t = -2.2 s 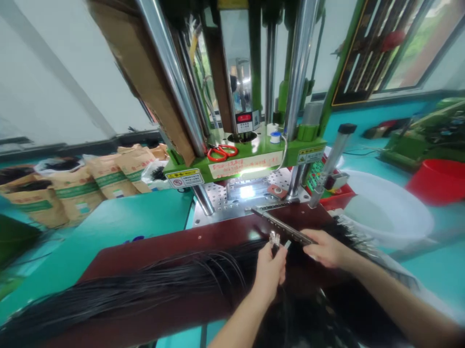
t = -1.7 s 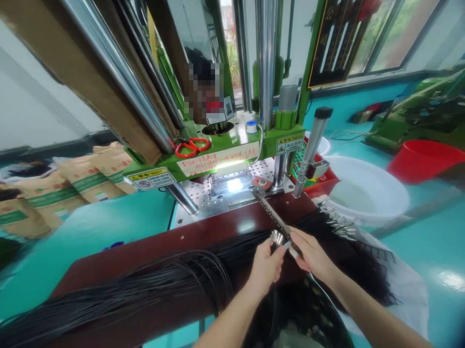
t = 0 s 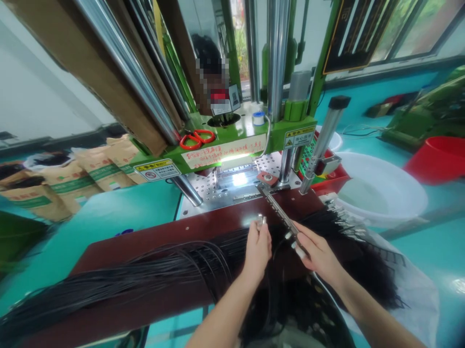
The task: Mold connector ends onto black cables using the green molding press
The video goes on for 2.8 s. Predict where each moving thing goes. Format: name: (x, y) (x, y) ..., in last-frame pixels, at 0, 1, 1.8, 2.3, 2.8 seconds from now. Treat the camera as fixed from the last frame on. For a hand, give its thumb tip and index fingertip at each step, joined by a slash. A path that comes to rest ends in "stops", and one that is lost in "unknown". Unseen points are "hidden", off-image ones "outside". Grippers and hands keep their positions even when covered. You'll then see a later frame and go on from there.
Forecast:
slotted metal fixture bar: (281, 214) (280, 222) (279, 222) (274, 227) (274, 229)
bunch of black cables with metal plugs: (267, 247) (275, 252) (272, 254) (269, 257) (268, 259)
left hand: (272, 222)/(269, 232) (271, 223)/(268, 232) (248, 217)/(252, 224) (261, 222)/(262, 238) (251, 218)/(250, 230)
right hand: (296, 232)/(288, 223) (294, 233)/(286, 226) (294, 234)/(286, 225) (291, 239)/(282, 229) (290, 241)/(281, 231)

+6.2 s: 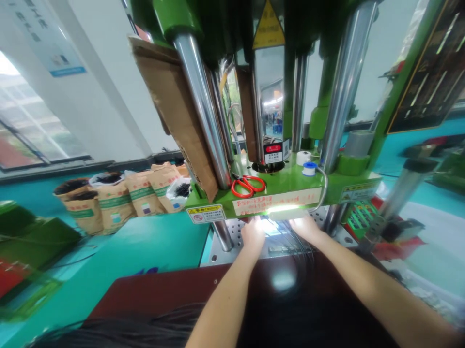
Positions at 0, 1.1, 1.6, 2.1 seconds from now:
left hand: (259, 223)/(259, 220) (274, 219)/(274, 217) (273, 217)/(272, 216) (282, 224)/(281, 218)
right hand: (291, 216)/(289, 216) (275, 214)/(274, 216) unknown

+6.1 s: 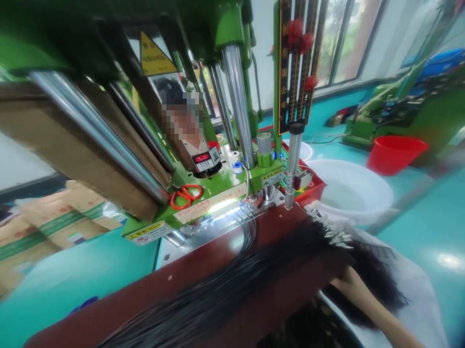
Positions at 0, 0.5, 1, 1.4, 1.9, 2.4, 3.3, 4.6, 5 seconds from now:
bunch of black cables with metal plugs: hidden hidden hidden hidden (292, 238) (278, 221) (310, 234) (355, 265) (359, 282)
right hand: (324, 273)/(325, 261) (325, 272)/(327, 261) (329, 274)/(324, 257) (352, 284)/(339, 250) (364, 275)/(347, 256) (327, 277)/(314, 260) (323, 221)/(308, 220) (354, 248)/(339, 251) (356, 266)/(342, 265)

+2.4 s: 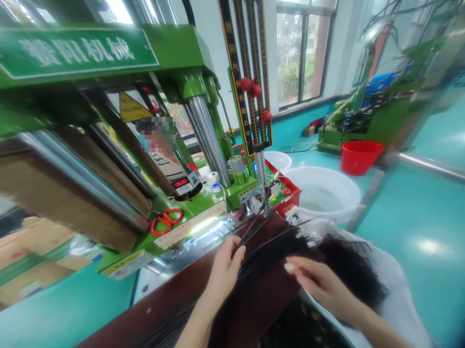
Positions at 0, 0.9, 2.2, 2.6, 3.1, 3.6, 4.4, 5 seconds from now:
slotted metal fixture bar: hidden hidden hidden hidden hidden hidden (245, 215) (261, 242)
bunch of black cables with metal plugs: (252, 230) (279, 238) (317, 260) (324, 275) (311, 272) (291, 277) (242, 278) (251, 278)
left hand: (242, 247)/(241, 248) (258, 251)/(261, 259) (288, 268)/(293, 277) (266, 251)/(266, 253) (294, 315)/(296, 314) (295, 279)/(301, 293) (244, 256)/(247, 264) (259, 260)/(258, 269)
right hand: (297, 275)/(286, 261) (287, 224)/(277, 225) (315, 244)/(304, 249) (321, 261)/(311, 263) (305, 249)/(289, 253) (271, 239)/(257, 233) (251, 219)/(244, 218) (272, 254)/(267, 254)

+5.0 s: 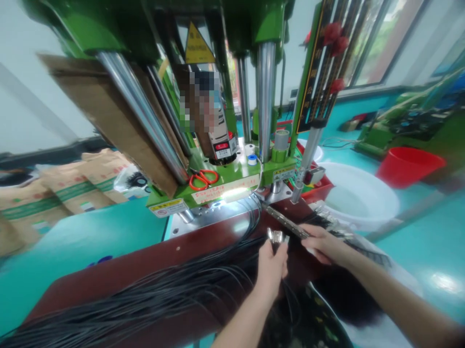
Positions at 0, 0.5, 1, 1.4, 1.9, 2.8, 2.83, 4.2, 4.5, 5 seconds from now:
slotted metal fixture bar: (289, 224) (292, 227) (292, 226) (286, 230) (288, 229) (287, 236) (287, 236) stops
bunch of black cables with metal plugs: (277, 253) (295, 260) (290, 262) (289, 265) (289, 268) (285, 272) (284, 272) (283, 268) (283, 271) (285, 267)
left hand: (289, 240)/(284, 247) (304, 250)/(301, 255) (299, 244)/(292, 249) (298, 248)/(291, 253) (288, 239)/(285, 250) (276, 237)/(274, 247) (278, 237)/(275, 247) (269, 237)/(269, 245) (270, 238)/(270, 246) (266, 234)/(266, 259)
right hand: (300, 239)/(293, 237) (305, 238)/(294, 232) (307, 237)/(296, 230) (301, 245)/(291, 234) (304, 241)/(294, 234) (303, 247)/(292, 237) (303, 247)/(291, 238) (304, 248)/(292, 239) (301, 254)/(289, 241) (307, 250)/(292, 241)

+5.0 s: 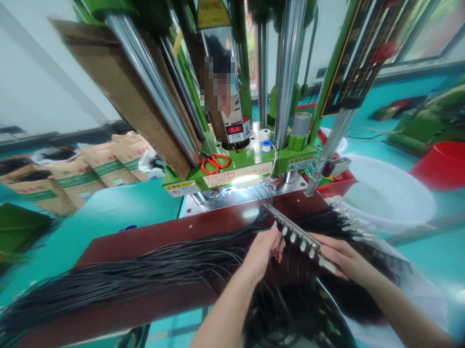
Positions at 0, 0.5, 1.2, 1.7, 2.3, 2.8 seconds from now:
slotted metal fixture bar: (294, 229) (293, 231) (341, 263) (340, 262) (316, 223) (304, 214)
bunch of black cables with metal plugs: (292, 258) (292, 260) (314, 304) (322, 300) (303, 241) (292, 233)
left hand: (275, 224)/(273, 248) (276, 226)/(271, 250) (293, 296)/(283, 294) (295, 288)/(292, 298) (282, 235)/(279, 239) (250, 196)/(246, 192)
right hand: (318, 245)/(302, 234) (317, 248)/(301, 235) (387, 323)/(361, 283) (386, 315)/(354, 279) (330, 231)/(317, 224) (310, 207)/(308, 204)

